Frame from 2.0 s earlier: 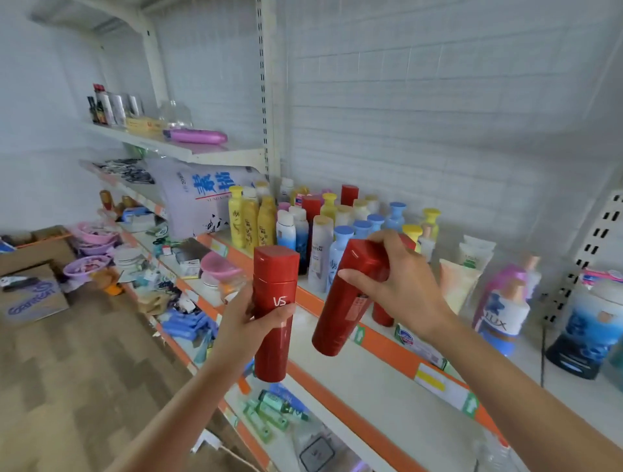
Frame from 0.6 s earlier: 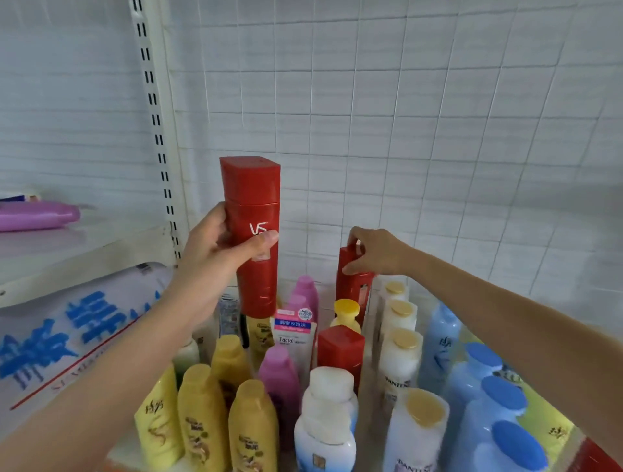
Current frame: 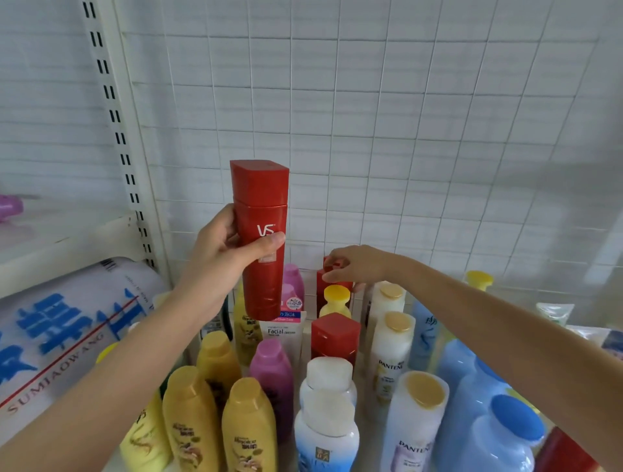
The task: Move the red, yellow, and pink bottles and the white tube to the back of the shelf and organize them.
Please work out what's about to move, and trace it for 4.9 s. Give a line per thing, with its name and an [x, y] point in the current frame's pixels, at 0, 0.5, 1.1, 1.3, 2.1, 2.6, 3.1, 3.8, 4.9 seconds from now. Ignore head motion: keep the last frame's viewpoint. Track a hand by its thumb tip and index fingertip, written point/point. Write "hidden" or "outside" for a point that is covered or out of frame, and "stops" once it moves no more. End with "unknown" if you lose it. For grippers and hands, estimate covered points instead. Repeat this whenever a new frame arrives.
red VS shampoo bottle: [262, 240] [292, 228] [309, 218] [331, 246] [337, 304] stops
red VS shampoo bottle: [331, 290] [346, 280] stops
yellow bottle with round cap: [336, 302] [336, 301] [379, 236] [410, 207] [438, 228] [444, 239] [498, 254] outside [514, 326]
white and blue LUX bottle: [499, 330] [499, 330] [499, 330] [499, 330] [499, 330] [499, 330] [499, 330] [491, 344] [461, 261]
left hand: [284, 240]/[270, 206] [310, 205]/[302, 194] [325, 183]/[320, 169] [345, 206]/[342, 198] [349, 310]/[346, 279] [345, 308]/[342, 280] [388, 273]/[379, 264] [520, 315]/[509, 292] [467, 203]/[467, 196]
right hand: [321, 274]/[324, 263] [327, 305]/[323, 284] [400, 186]/[401, 180] [437, 158]/[442, 147] [470, 174]/[476, 164] [474, 186]/[481, 174] [542, 197]/[551, 183] outside [510, 305]/[508, 282]

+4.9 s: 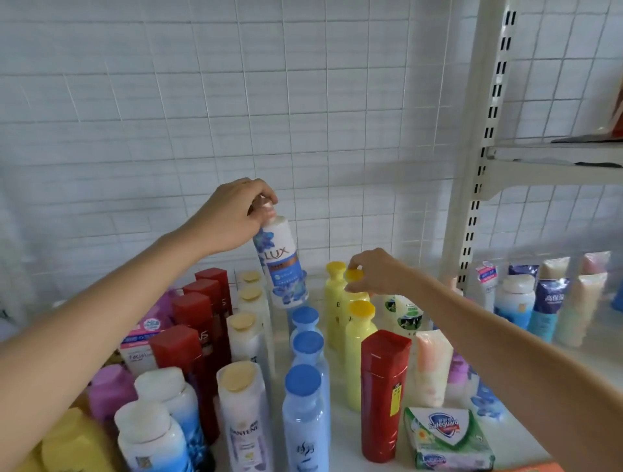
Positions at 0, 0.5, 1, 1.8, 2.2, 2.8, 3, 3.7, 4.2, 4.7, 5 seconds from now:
white and blue LUX bottle: [279, 257] [296, 258] [406, 243] [589, 297] [562, 299] [469, 332] [463, 333] stops
pink shampoo bottle: [458, 368] [458, 368] [458, 368] [476, 344] [480, 322] [435, 245] [432, 252] [462, 260] [401, 255] [252, 255] [163, 262]
left hand: [271, 207]/[275, 201] [296, 204]/[300, 198] [414, 173]/[418, 164] [482, 312]/[472, 307] [473, 293]/[464, 285] [420, 215]/[416, 198] [420, 220]/[420, 205] [460, 227]/[452, 207] [385, 212]/[377, 196] [139, 296]/[145, 287] [69, 342]/[80, 329]
right hand: [344, 286]/[350, 267] [336, 294]/[341, 273] [382, 224]/[392, 202] [560, 278]/[577, 258] [549, 263]/[569, 258] [459, 308]/[474, 300] [455, 311]/[470, 304] [473, 275]/[463, 251] [383, 249]/[389, 227] [238, 250]/[247, 213] [153, 249]/[175, 207]

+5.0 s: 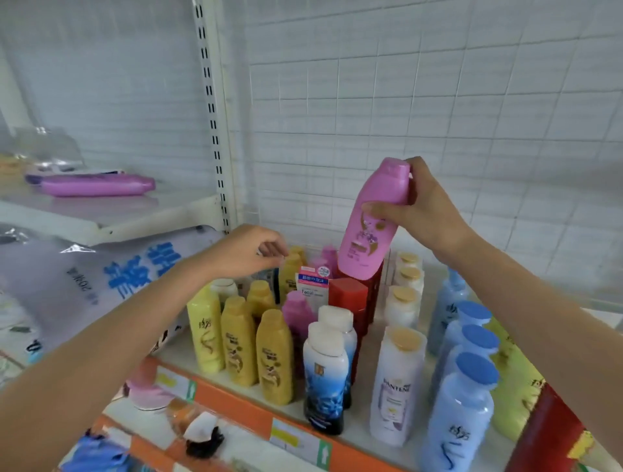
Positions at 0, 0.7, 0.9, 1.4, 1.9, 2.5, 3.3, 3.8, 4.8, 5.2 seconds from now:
pink shampoo bottle: [374, 220] [332, 217] [347, 210] [303, 269] [307, 286] [311, 283] stops
white facial cleanser tube: [312, 288] [307, 285] [307, 279] [237, 202] [233, 211] [282, 213] outside outside outside outside
left hand: [285, 263]/[291, 256] [302, 278]/[297, 278] [306, 264]/[299, 267] [222, 169]/[224, 171] [223, 176]/[221, 178] [276, 173]/[274, 176] [568, 282]/[556, 276] outside outside outside
right hand: [364, 208]/[387, 176] [329, 199]/[348, 171] [343, 193]/[363, 164] [295, 263]/[303, 240] [301, 291]/[305, 275] [305, 222]/[312, 202] outside outside outside outside

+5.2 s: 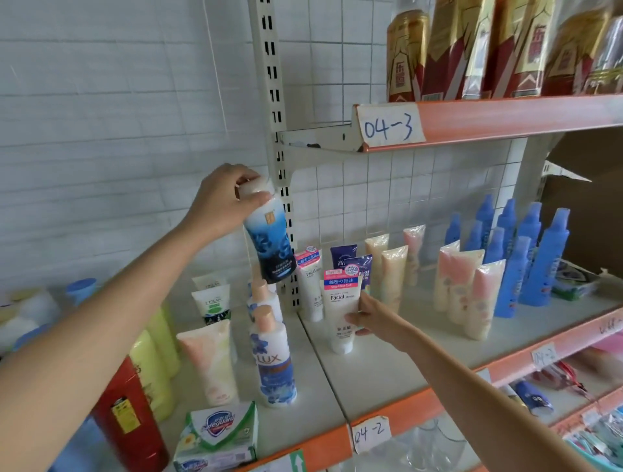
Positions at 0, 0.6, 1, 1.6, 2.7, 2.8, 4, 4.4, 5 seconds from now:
white facial cleanser tube: [342, 308] [320, 299] stops
blue bottle with white cap: [268, 231] [262, 223] [230, 227] outside outside outside outside stops
left hand: [268, 191]/[259, 176] [263, 172]/[256, 156] [227, 172]/[225, 141] outside outside outside outside outside outside
right hand: [347, 320]/[342, 301] [351, 308]/[350, 301] [228, 218]/[242, 182] outside outside outside outside outside outside

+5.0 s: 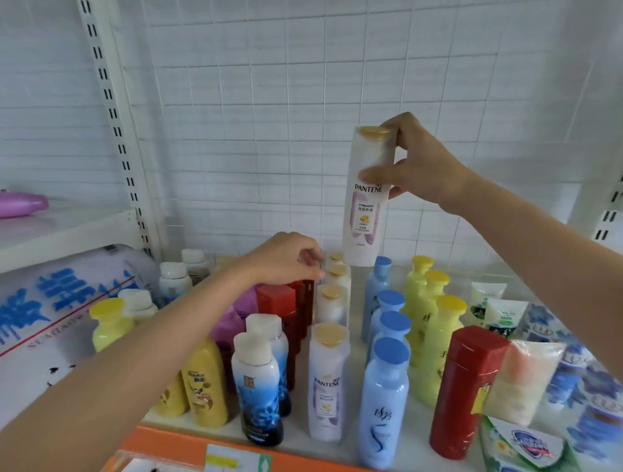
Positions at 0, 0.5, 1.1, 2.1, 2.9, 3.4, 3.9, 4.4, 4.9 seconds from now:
white Pantene bottle: [367, 197] [394, 216] [333, 288] [304, 289] stops
yellow bottle with round cap: [113, 329] [113, 329] [113, 329] [113, 329] [113, 329] [113, 329] [113, 329] [112, 335] [232, 228]
left hand: [325, 277]/[325, 261] [343, 297]/[342, 280] [305, 261]/[310, 254] [214, 259]/[220, 255] [138, 289]/[148, 285] [141, 286]/[151, 277] [140, 288]/[152, 283] [119, 243]/[129, 239] [203, 233]/[202, 235]
right hand: [359, 175]/[375, 139] [391, 188]/[404, 148] [330, 271]/[338, 248] [279, 275]/[279, 267] [208, 305]/[210, 298] [172, 305]/[180, 294] [108, 305]/[124, 290] [96, 304]/[119, 287] [237, 184]/[258, 178]

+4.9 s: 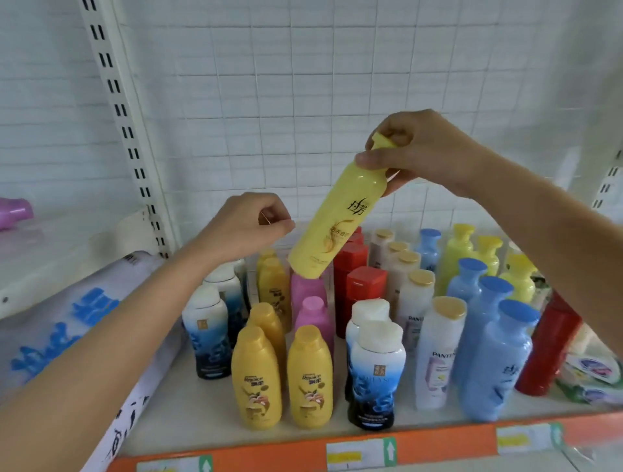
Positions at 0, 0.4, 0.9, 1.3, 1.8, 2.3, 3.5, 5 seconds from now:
yellow bottle with round cap: [341, 212] [511, 239] outside outside outside [600, 347] [586, 349] [586, 349]
red bottle with yellow sticker: [548, 346] [548, 346] [550, 338] [525, 329] [554, 202] [453, 202] [290, 197] [339, 279]
left hand: [294, 222]/[292, 225] [430, 269]/[425, 267] outside/[600, 280] [600, 317]/[569, 286] outside/[600, 122] [534, 125]/[508, 93] [301, 123]/[285, 90] [360, 271]/[356, 243]
right hand: [355, 161]/[365, 154] [528, 169]/[533, 159] outside outside [620, 309]/[600, 283] [555, 310]/[535, 287] [356, 313]/[355, 300] [378, 287]/[373, 268]

